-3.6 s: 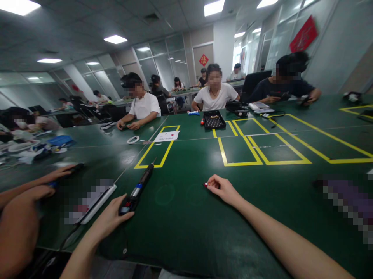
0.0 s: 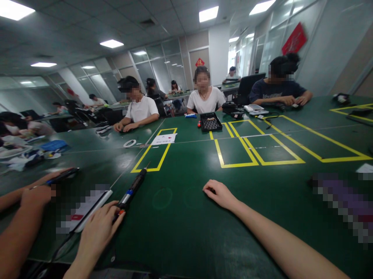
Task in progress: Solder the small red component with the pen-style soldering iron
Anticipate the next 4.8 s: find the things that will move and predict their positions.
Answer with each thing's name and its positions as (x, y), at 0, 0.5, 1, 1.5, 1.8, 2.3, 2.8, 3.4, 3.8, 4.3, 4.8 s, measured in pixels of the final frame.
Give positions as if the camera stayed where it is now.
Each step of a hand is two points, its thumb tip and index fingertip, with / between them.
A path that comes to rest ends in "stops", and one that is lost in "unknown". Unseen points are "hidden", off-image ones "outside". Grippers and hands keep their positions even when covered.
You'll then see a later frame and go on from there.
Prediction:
black and blue pen-style soldering iron: (131, 192) (128, 195) (128, 195) (128, 195) (128, 195) (128, 195) (128, 195) (128, 195) (128, 195) (131, 193) (163, 180)
left hand: (125, 214)/(119, 213) (176, 192)/(179, 189) (207, 185)/(207, 182) (202, 181)/(203, 183) (204, 185)/(203, 183) (204, 184)/(203, 183) (204, 184)/(204, 182) (204, 182)/(203, 185) (165, 191)/(163, 179) (127, 213)/(122, 201) (163, 198)/(158, 188)
right hand: (206, 191)/(205, 193) (205, 189)/(207, 194) (205, 191)/(204, 188) (206, 186)/(205, 185) (206, 186)/(205, 184) (205, 185)/(205, 181) (205, 182)/(206, 184) (205, 187)/(205, 184) stops

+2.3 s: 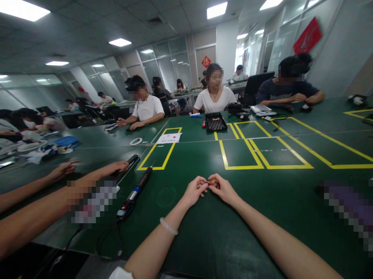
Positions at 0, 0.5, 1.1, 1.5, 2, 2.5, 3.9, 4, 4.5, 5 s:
black and blue pen-style soldering iron: (135, 194) (135, 194) (135, 194) (135, 194) (137, 190) (168, 179) (206, 175) (205, 176) (165, 185) (154, 187)
small red component: (209, 183) (209, 184) (209, 186) (206, 187) (207, 187) (206, 188) (203, 192) (204, 193) hidden hidden
left hand: (208, 186)/(207, 184) (208, 185)/(208, 184) (208, 184)/(207, 187) (171, 191)/(169, 179) (133, 209)/(129, 197) (168, 197)/(163, 187) (204, 194)/(200, 179) (203, 195)/(199, 179) (163, 201)/(156, 189) unknown
right hand: (209, 187)/(209, 182) (209, 184)/(210, 186) (209, 188)/(209, 186) (208, 189)/(208, 188) (208, 189)/(209, 188) (208, 190)/(208, 189) (207, 195)/(205, 195) (208, 194)/(205, 195) (209, 194)/(207, 198) (209, 195)/(208, 198)

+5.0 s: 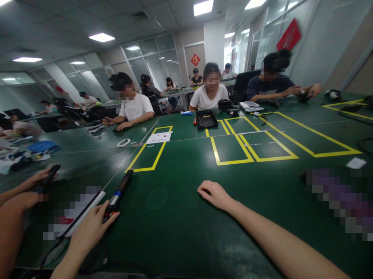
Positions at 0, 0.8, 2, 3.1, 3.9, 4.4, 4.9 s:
black and blue pen-style soldering iron: (141, 189) (116, 197) (116, 197) (116, 197) (121, 194) (172, 179) (195, 175)

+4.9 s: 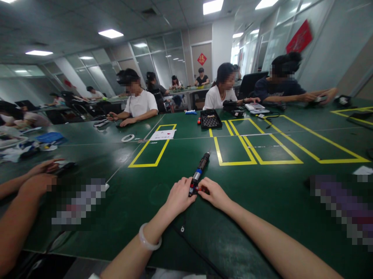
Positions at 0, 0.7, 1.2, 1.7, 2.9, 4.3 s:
black and blue pen-style soldering iron: (198, 173) (199, 171) (165, 180) (132, 186) stops
left hand: (194, 195)/(194, 180) (196, 191)/(193, 177) (161, 199)/(159, 185) (127, 204)/(124, 192) (200, 183)/(203, 180) (130, 206)/(120, 192)

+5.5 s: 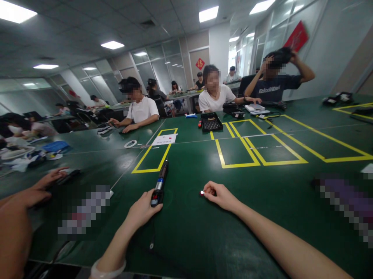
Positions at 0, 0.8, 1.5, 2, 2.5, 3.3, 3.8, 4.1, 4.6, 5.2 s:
black and blue pen-style soldering iron: (160, 184) (200, 175) (201, 174) (201, 175) (188, 179) (134, 194) (132, 197) stops
left hand: (161, 203)/(156, 191) (198, 198)/(195, 182) (202, 197)/(199, 181) (203, 193)/(198, 178) (185, 199)/(182, 183) (129, 217)/(126, 207) (151, 204)/(150, 201) (197, 190)/(199, 187) (201, 188)/(203, 185) (204, 192)/(205, 188)

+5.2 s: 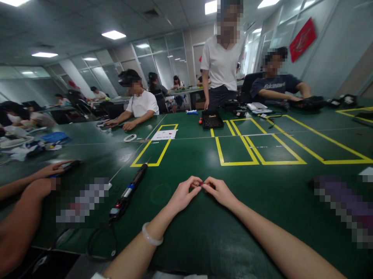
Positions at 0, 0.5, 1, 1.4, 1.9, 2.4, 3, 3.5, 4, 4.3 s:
black and blue pen-style soldering iron: (129, 190) (129, 190) (130, 188) (135, 188) (176, 176) (198, 173) (198, 173) (198, 173) (165, 180) (138, 183)
small red component: (202, 184) (199, 186) (198, 190) (198, 190) (197, 192) (198, 191) (197, 191) (196, 190) hidden hidden
left hand: (201, 188)/(203, 184) (196, 188)/(198, 184) (131, 204)/(124, 191) (133, 206)/(129, 194) (176, 197)/(172, 183) (198, 195)/(195, 182) (199, 195)/(196, 182) (198, 194)/(196, 176) (161, 199)/(160, 183) (133, 202)/(132, 187)
right hand: (203, 186)/(204, 189) (202, 190)/(202, 188) (201, 193)/(201, 191) (201, 193)/(200, 192) (200, 195)/(200, 193) (200, 194)/(202, 193) (201, 193)/(200, 195) stops

